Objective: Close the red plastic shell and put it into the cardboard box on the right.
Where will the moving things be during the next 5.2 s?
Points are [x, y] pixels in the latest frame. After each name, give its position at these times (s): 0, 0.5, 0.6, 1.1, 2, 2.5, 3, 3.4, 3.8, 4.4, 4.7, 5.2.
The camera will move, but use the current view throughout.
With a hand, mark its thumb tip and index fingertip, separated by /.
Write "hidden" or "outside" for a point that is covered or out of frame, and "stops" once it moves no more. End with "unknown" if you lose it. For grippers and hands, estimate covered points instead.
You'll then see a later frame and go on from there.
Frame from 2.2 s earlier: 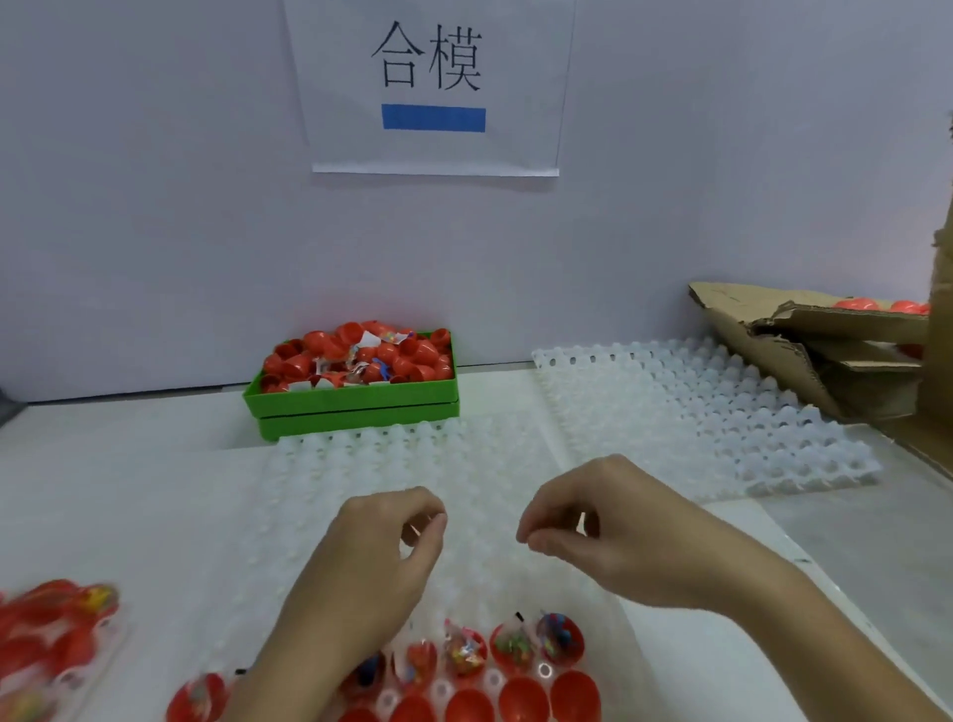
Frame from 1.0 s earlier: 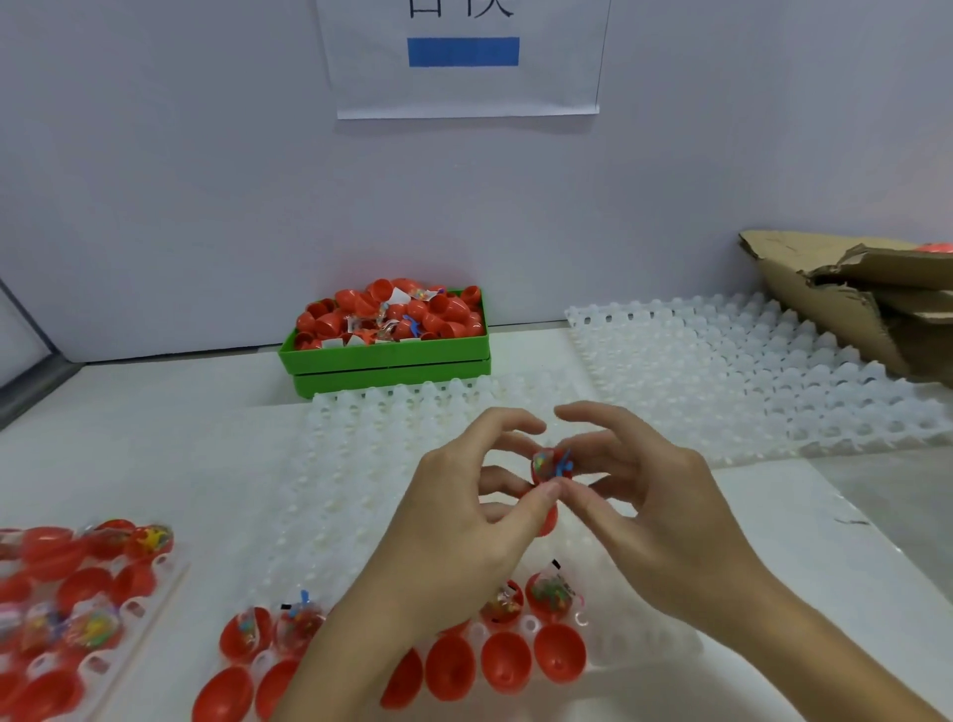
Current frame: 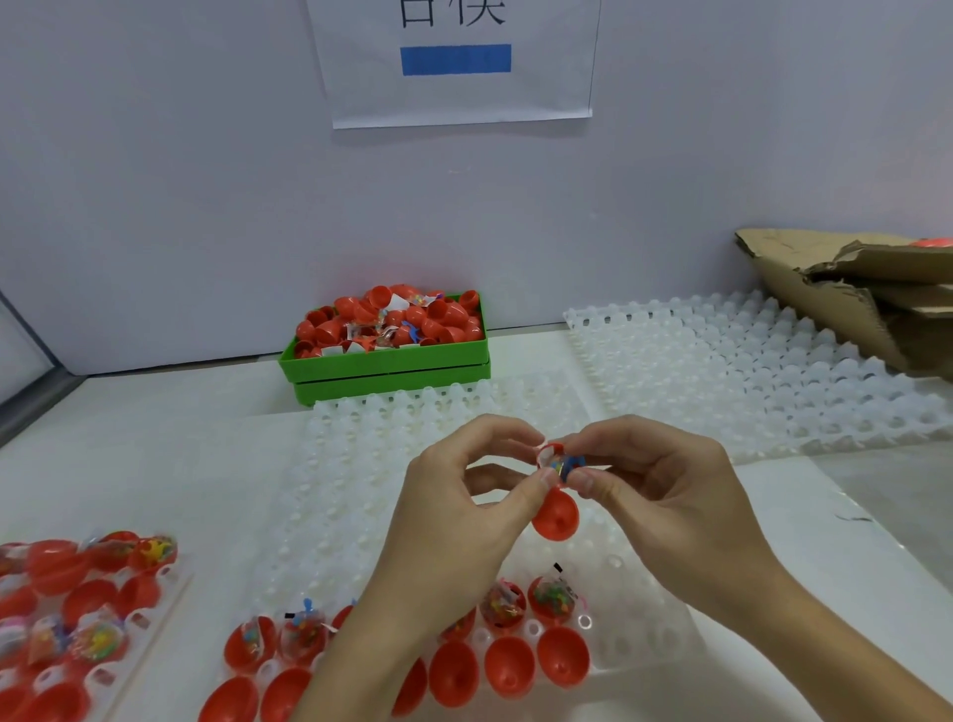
red plastic egg shell with blue toy: [557, 490] [561, 472] [562, 471] [561, 462] [563, 439] [571, 450] [575, 452] [578, 451] [575, 459] [575, 452] stops
left hand: [561, 466]/[559, 450] [579, 492]/[558, 446] [584, 512]/[558, 440] [570, 496]/[572, 443] [557, 463]/[521, 408] [573, 462]/[551, 418] [566, 466]/[560, 418] [570, 472]/[570, 428] [564, 478]/[575, 450] [584, 470]/[573, 429] [572, 471]/[576, 428] [574, 468]/[579, 425]
right hand: [566, 476]/[560, 455] [575, 461]/[575, 420] [578, 458]/[580, 413] [573, 470]/[577, 416] [583, 463]/[586, 410] [597, 460]/[566, 430] [593, 472]/[558, 449] [598, 469]/[594, 413] [605, 469]/[596, 422] [589, 470]/[590, 417] [587, 470]/[591, 419] [586, 470]/[590, 426]

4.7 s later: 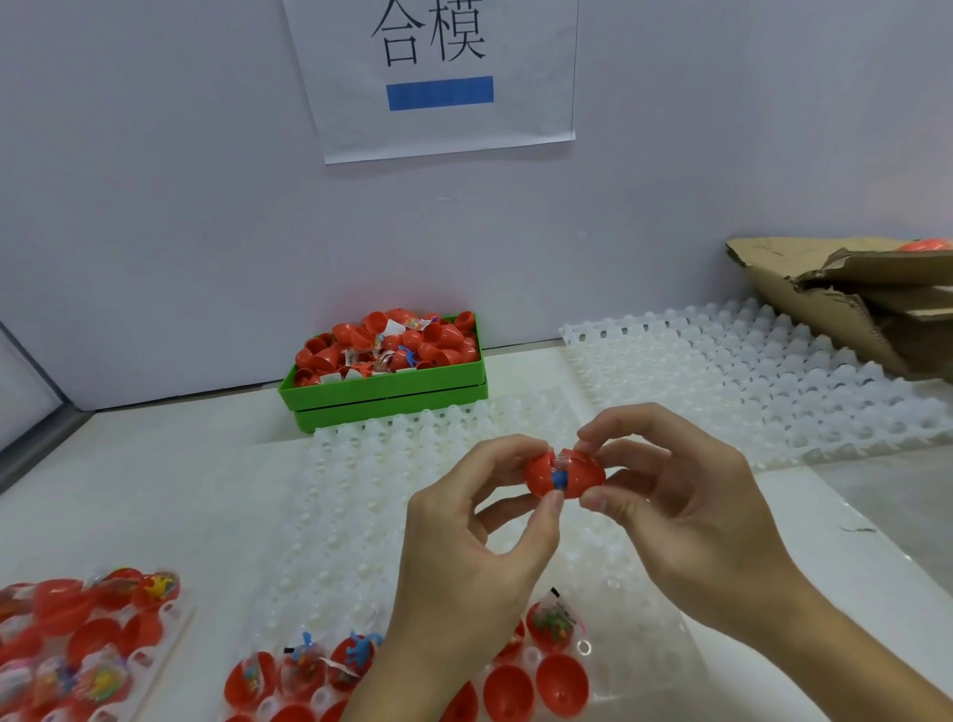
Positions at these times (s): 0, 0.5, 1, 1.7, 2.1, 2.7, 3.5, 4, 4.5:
red plastic egg shell with blue toy: [564, 473] [566, 472] [557, 480] [559, 480] [558, 484] [546, 499] [564, 496] [562, 501] [565, 530]
left hand: [562, 495]/[564, 452] [563, 492]/[566, 450] [553, 504]/[554, 456] [567, 506]/[556, 453] [566, 512]/[554, 453] [538, 513]/[553, 468] [543, 518]/[558, 463] [561, 514]/[560, 459] [564, 569]/[565, 501]
right hand: [577, 494]/[577, 443] [577, 493]/[577, 450] [561, 495]/[554, 447] [568, 491]/[559, 450] [569, 494]/[560, 454] [558, 508]/[543, 470] [591, 494]/[532, 474] [585, 515]/[518, 479] [585, 527]/[504, 504]

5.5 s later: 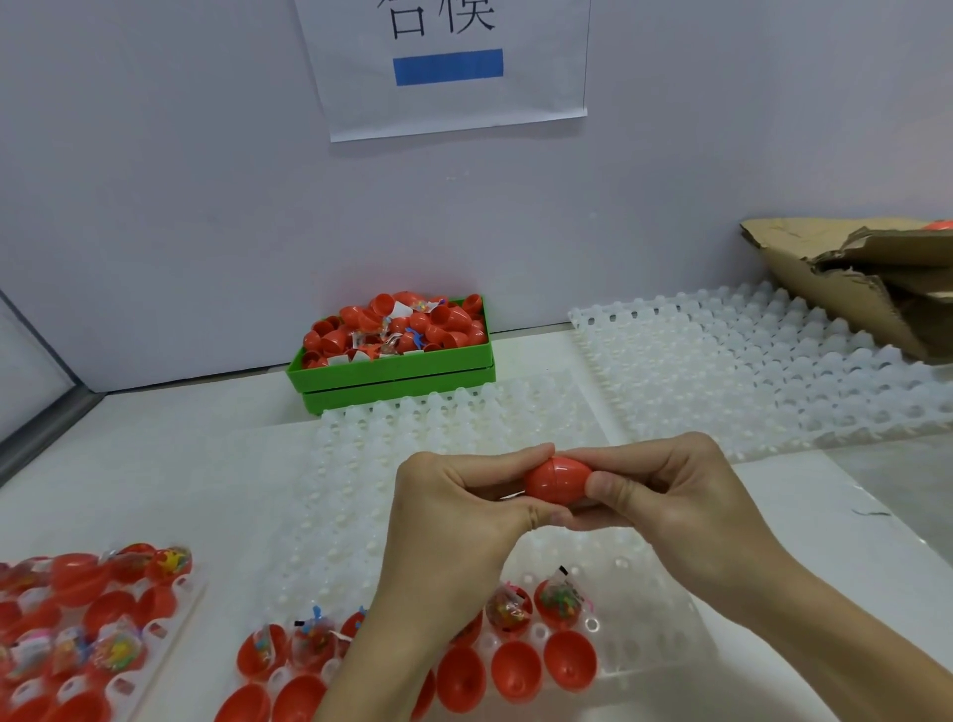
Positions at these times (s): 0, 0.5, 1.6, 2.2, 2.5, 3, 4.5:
red plastic egg shell with blue toy: [560, 481] [575, 479] [573, 461] [571, 472] [576, 483] [555, 472] [563, 448]
left hand: [575, 512]/[563, 438] [593, 519]/[590, 448] [572, 473]/[576, 425] [608, 510]/[569, 460] [603, 518]/[603, 430] [562, 491]/[588, 467] [575, 459]/[565, 399]
right hand: [577, 479]/[551, 453] [593, 487]/[539, 467] [588, 438]/[523, 464] [598, 438]/[564, 438] [591, 444]/[580, 425] [568, 488]/[561, 433] [562, 466]/[552, 411]

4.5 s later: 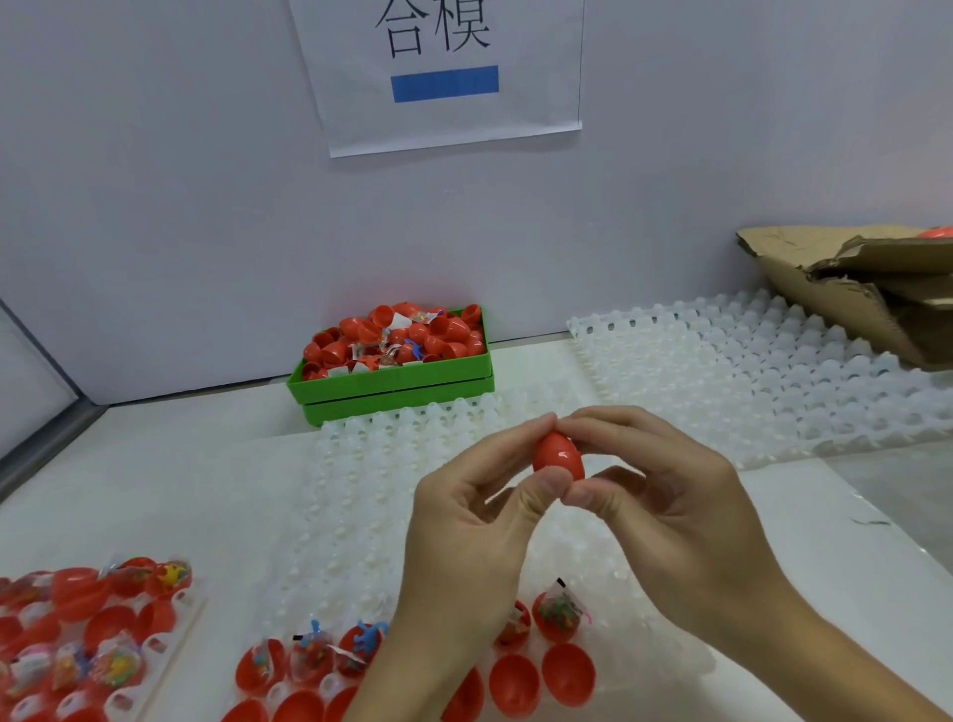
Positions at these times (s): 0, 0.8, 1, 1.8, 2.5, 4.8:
red plastic egg shell with blue toy: [558, 460] [567, 485] [567, 471] [564, 467] [532, 461] hidden
left hand: [570, 471]/[559, 412] [545, 475]/[586, 447] [565, 469]/[579, 425] [557, 466]/[567, 450] [561, 481]/[533, 435] unknown
right hand: [558, 478]/[548, 423] [561, 482]/[528, 473] [567, 477]/[533, 443] [549, 503]/[546, 426] [576, 469]/[554, 436] unknown

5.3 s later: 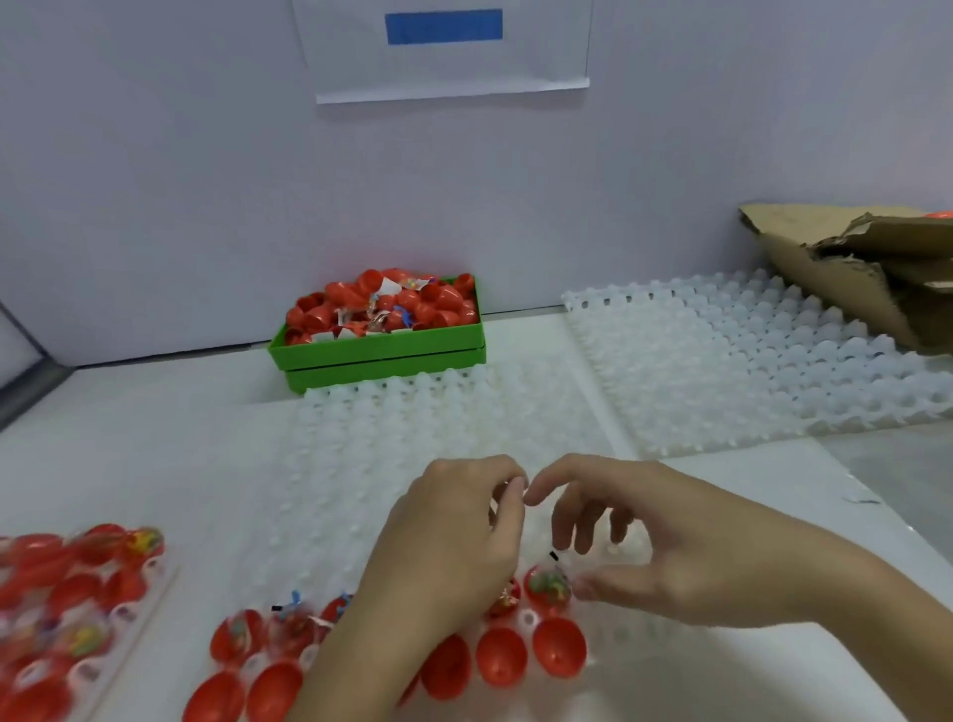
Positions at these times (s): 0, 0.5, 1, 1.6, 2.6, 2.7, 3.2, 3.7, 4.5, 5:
red plastic egg shell with green and pink toy: [554, 618] [544, 613] [556, 500] [558, 491] [551, 491] [553, 495] [570, 485] [554, 477] [561, 435] [550, 435]
left hand: [524, 477]/[538, 499] [482, 464]/[522, 441] [566, 460]/[573, 457] [561, 458]/[560, 429] [562, 463]/[560, 439] [564, 466]/[569, 449] [592, 464]/[600, 449] [570, 446]/[566, 442] [579, 467]/[520, 395] [584, 453]/[552, 412]
right hand: [562, 578]/[519, 501] [531, 608]/[497, 488] [553, 495]/[543, 420] [560, 488]/[553, 443] [561, 487]/[565, 459] [558, 492]/[566, 464] [563, 478]/[575, 457] [563, 479]/[560, 430] [583, 443]/[569, 409] [564, 454]/[552, 406]

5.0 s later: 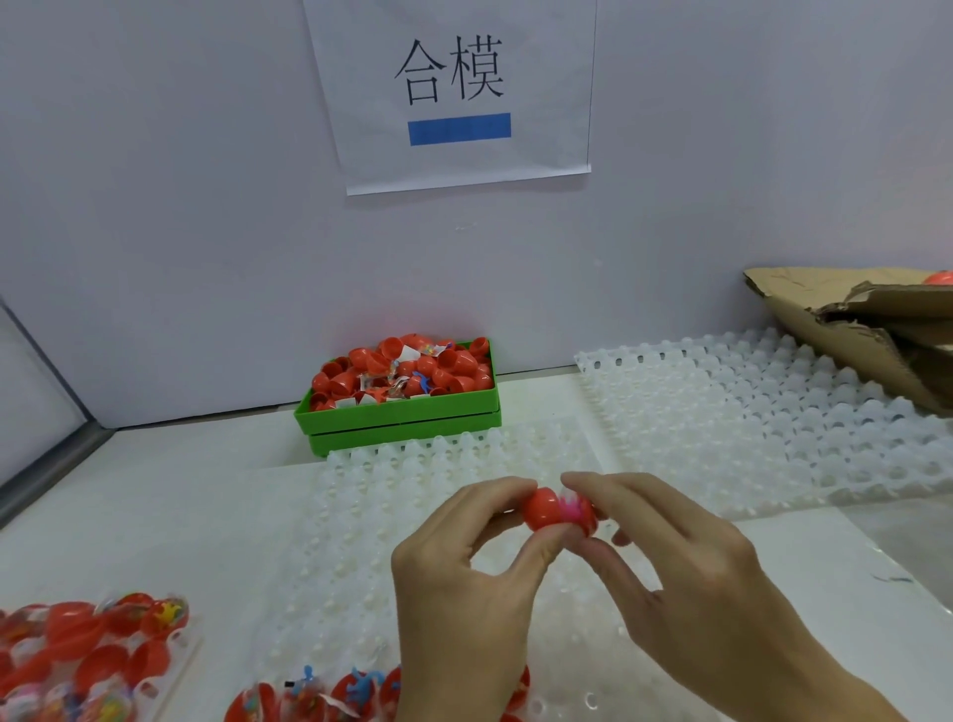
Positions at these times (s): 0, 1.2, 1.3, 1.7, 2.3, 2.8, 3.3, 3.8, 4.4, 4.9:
red plastic egg shell with green and pink toy: [560, 512] [561, 532] [563, 531] [576, 514] [581, 513] [583, 516] [581, 519] [581, 521] [581, 516] [581, 512]
left hand: [593, 531]/[561, 491] [554, 527]/[568, 522] [560, 529]/[574, 518] [587, 556]/[578, 482] [607, 561]/[580, 488] [611, 555]/[592, 490] [608, 575]/[590, 494] [612, 559]/[595, 495] [612, 548]/[596, 484] [608, 558]/[585, 482]
right hand: [575, 531]/[562, 482] [569, 550]/[565, 484] [568, 549]/[565, 485] [581, 535]/[589, 466] [583, 534]/[605, 449] [585, 535]/[605, 459] [580, 541]/[600, 475] [584, 549]/[581, 463] [583, 541]/[594, 488] [586, 540]/[595, 491]

